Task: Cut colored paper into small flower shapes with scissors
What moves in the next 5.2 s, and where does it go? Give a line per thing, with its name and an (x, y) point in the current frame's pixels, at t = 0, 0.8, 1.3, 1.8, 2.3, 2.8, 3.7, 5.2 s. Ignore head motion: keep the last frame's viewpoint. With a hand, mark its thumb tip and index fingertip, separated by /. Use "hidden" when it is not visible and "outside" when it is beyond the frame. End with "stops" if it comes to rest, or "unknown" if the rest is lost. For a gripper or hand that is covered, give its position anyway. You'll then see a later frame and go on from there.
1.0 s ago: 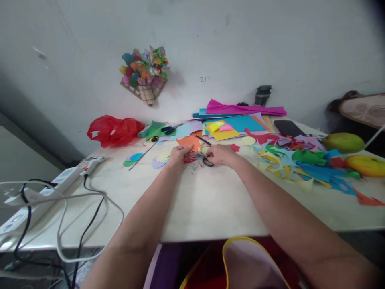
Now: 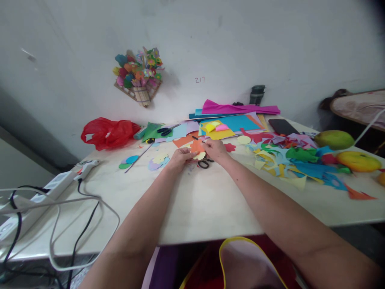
pale yellow paper flower: (199, 155) (193, 148) (192, 146) (192, 147) (192, 147) (191, 147) (190, 146) (184, 144)
orange paper flower: (198, 147) (220, 146) stops
left hand: (199, 153)/(193, 154) (195, 148)/(188, 151) (192, 146)/(187, 149) (197, 152)/(195, 151) (198, 152)/(195, 152) (197, 152)/(195, 151) (194, 147)/(194, 148) (187, 144)/(184, 146)
right hand: (201, 143)/(204, 152) (218, 138)/(219, 140) (197, 150)/(198, 153) (198, 152)/(198, 155) (200, 153)/(199, 155) (202, 151)/(201, 151) (195, 150)/(196, 151) (204, 159)/(202, 155)

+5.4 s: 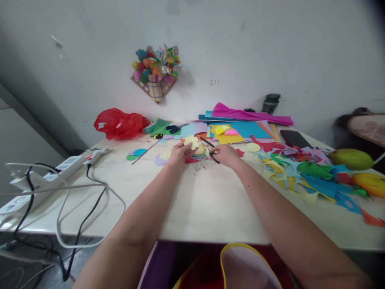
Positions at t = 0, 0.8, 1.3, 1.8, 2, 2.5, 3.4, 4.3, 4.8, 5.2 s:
right hand: (209, 157)/(210, 153) (202, 153)/(207, 158) (203, 155)/(208, 159) (203, 154)/(208, 160) (204, 153)/(206, 159) (204, 154)/(207, 159) (206, 156)/(209, 159) stops

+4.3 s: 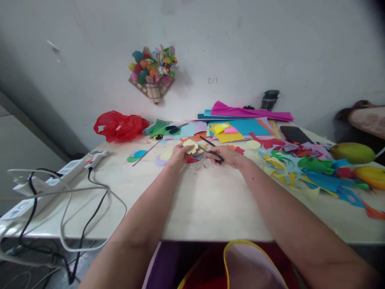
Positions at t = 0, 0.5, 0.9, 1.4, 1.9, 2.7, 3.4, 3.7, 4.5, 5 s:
pale yellow paper flower: (191, 147) (191, 147) (192, 147) (192, 147) (192, 147) (196, 149) stops

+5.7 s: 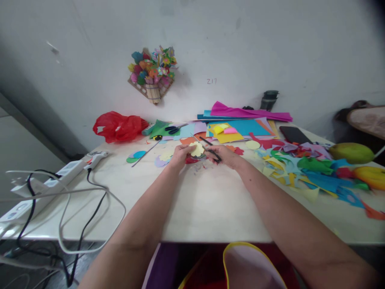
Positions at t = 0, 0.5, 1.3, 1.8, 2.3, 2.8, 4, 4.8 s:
left hand: (199, 146)/(194, 150) (200, 148)/(195, 153) (199, 152)/(197, 152) (206, 159)/(203, 158) (203, 153)/(202, 152) (200, 147)/(199, 146) (197, 148)/(197, 146) (196, 147)/(196, 146)
right hand: (204, 154)/(207, 156) (204, 154)/(208, 157) (206, 158)/(211, 161) (205, 156)/(206, 147) (205, 154)/(207, 146) (204, 152)/(209, 157) stops

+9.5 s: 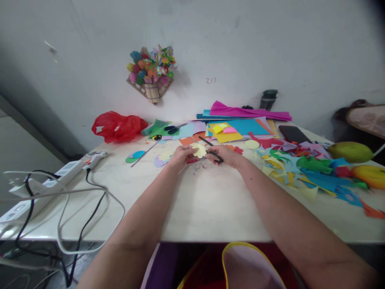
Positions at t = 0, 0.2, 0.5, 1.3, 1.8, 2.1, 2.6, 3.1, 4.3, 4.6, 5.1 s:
pale yellow paper flower: (200, 150) (199, 150) (198, 150) (197, 151) (195, 151) stops

